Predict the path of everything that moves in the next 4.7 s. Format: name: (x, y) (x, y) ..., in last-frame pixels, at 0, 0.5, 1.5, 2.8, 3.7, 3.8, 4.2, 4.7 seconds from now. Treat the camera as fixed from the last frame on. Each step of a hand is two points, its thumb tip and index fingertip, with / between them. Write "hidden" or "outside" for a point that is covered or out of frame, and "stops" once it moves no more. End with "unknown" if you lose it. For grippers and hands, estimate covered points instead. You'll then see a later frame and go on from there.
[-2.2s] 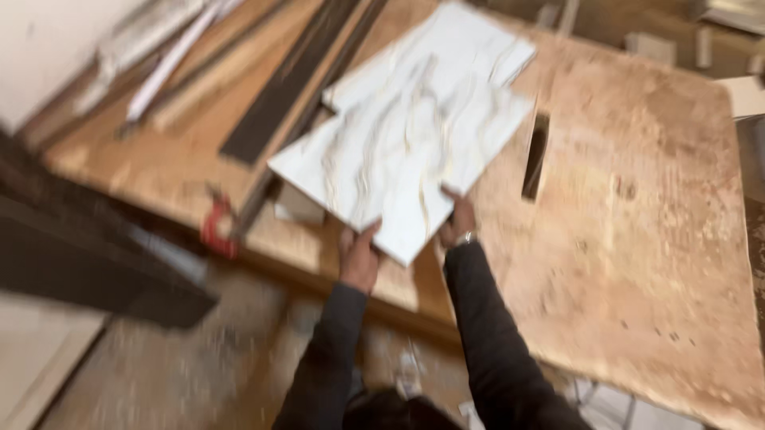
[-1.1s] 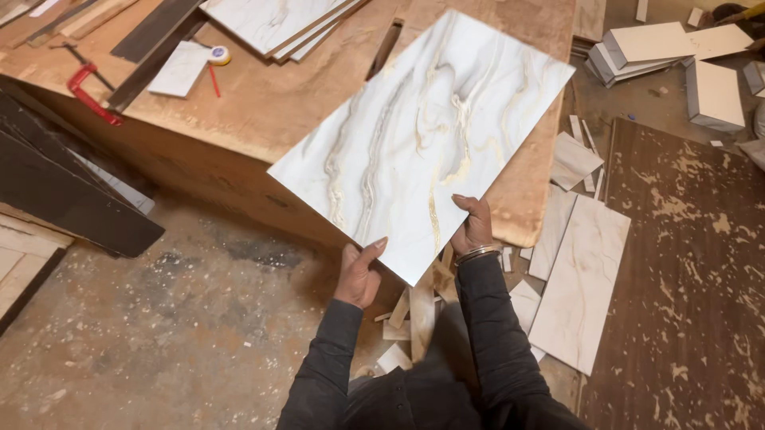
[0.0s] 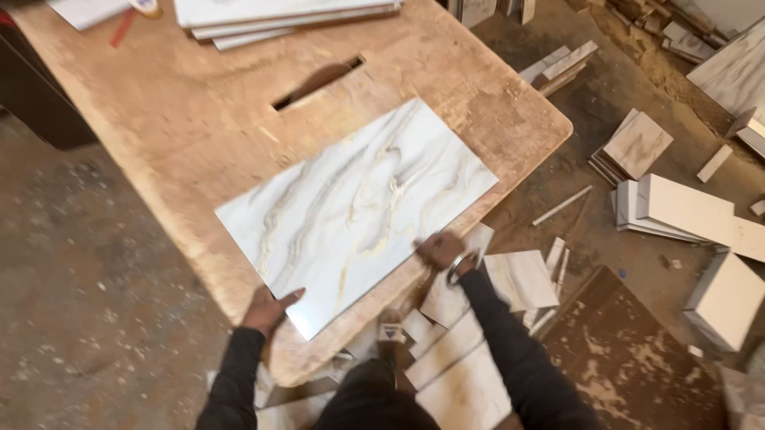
white marble-patterned panel with gold and grey veins: (359, 213) (415, 146) (424, 117) (404, 167) (416, 88) (418, 88) (414, 105) (414, 145)
left hand: (308, 289)/(297, 274) (366, 197)/(317, 188) (354, 198)/(323, 155) (297, 199)/(287, 152) (387, 179)/(352, 147) (385, 179)/(351, 147) (363, 192)/(333, 149) (310, 196)/(306, 150)
right hand: (402, 234)/(415, 253) (495, 152)/(521, 135) (509, 145)/(529, 139) (501, 232)/(508, 244) (492, 80)/(514, 77) (493, 79)/(511, 75) (504, 118)/(518, 116) (509, 206)/(519, 203)

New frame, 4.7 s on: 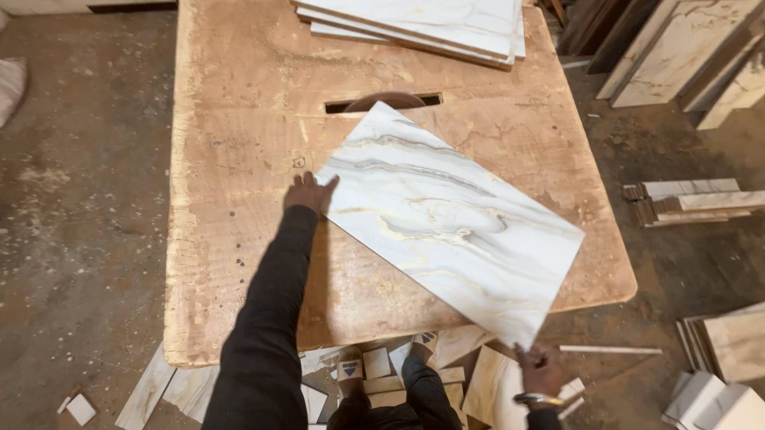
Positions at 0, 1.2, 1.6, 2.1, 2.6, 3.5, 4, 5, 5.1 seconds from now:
white marble-patterned panel with gold and grey veins: (448, 217) (361, 242) (383, 240) (448, 219) (486, 173) (484, 182) (447, 218) (385, 235) (384, 237)
left hand: (322, 211)/(343, 169) (289, 165)/(302, 120) (289, 183)/(308, 138) (325, 228)/(337, 179) (374, 236)/(382, 188) (366, 233)/(379, 184) (308, 204)/(342, 173) (280, 160)/(312, 124) (279, 162)/(309, 129)

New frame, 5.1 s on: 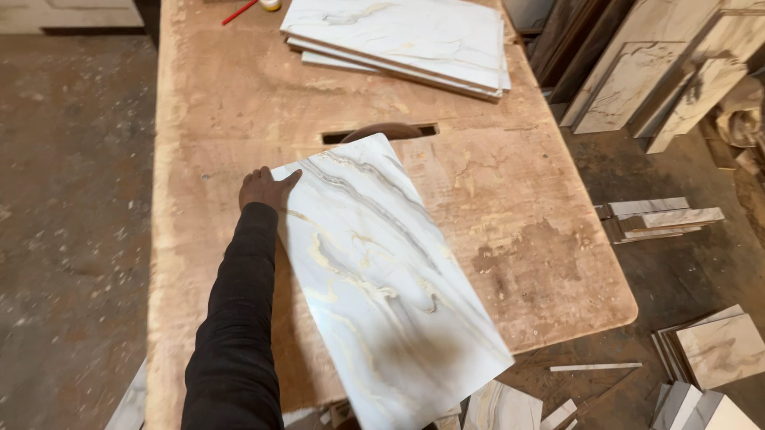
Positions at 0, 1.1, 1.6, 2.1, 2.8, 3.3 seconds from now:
white marble-patterned panel with gold and grey veins: (388, 271) (348, 278) (352, 274) (345, 272) (279, 241) (266, 230)
left hand: (274, 196)/(306, 161) outside/(314, 429) (375, 414)/(329, 410) outside/(305, 418) (169, 387)/(149, 342) (184, 350)/(135, 312)
right hand: (430, 402)/(438, 425) (423, 213)/(427, 181) (411, 194)/(415, 158) (416, 203)/(420, 171) (389, 237)/(401, 198) (383, 243)/(395, 203)

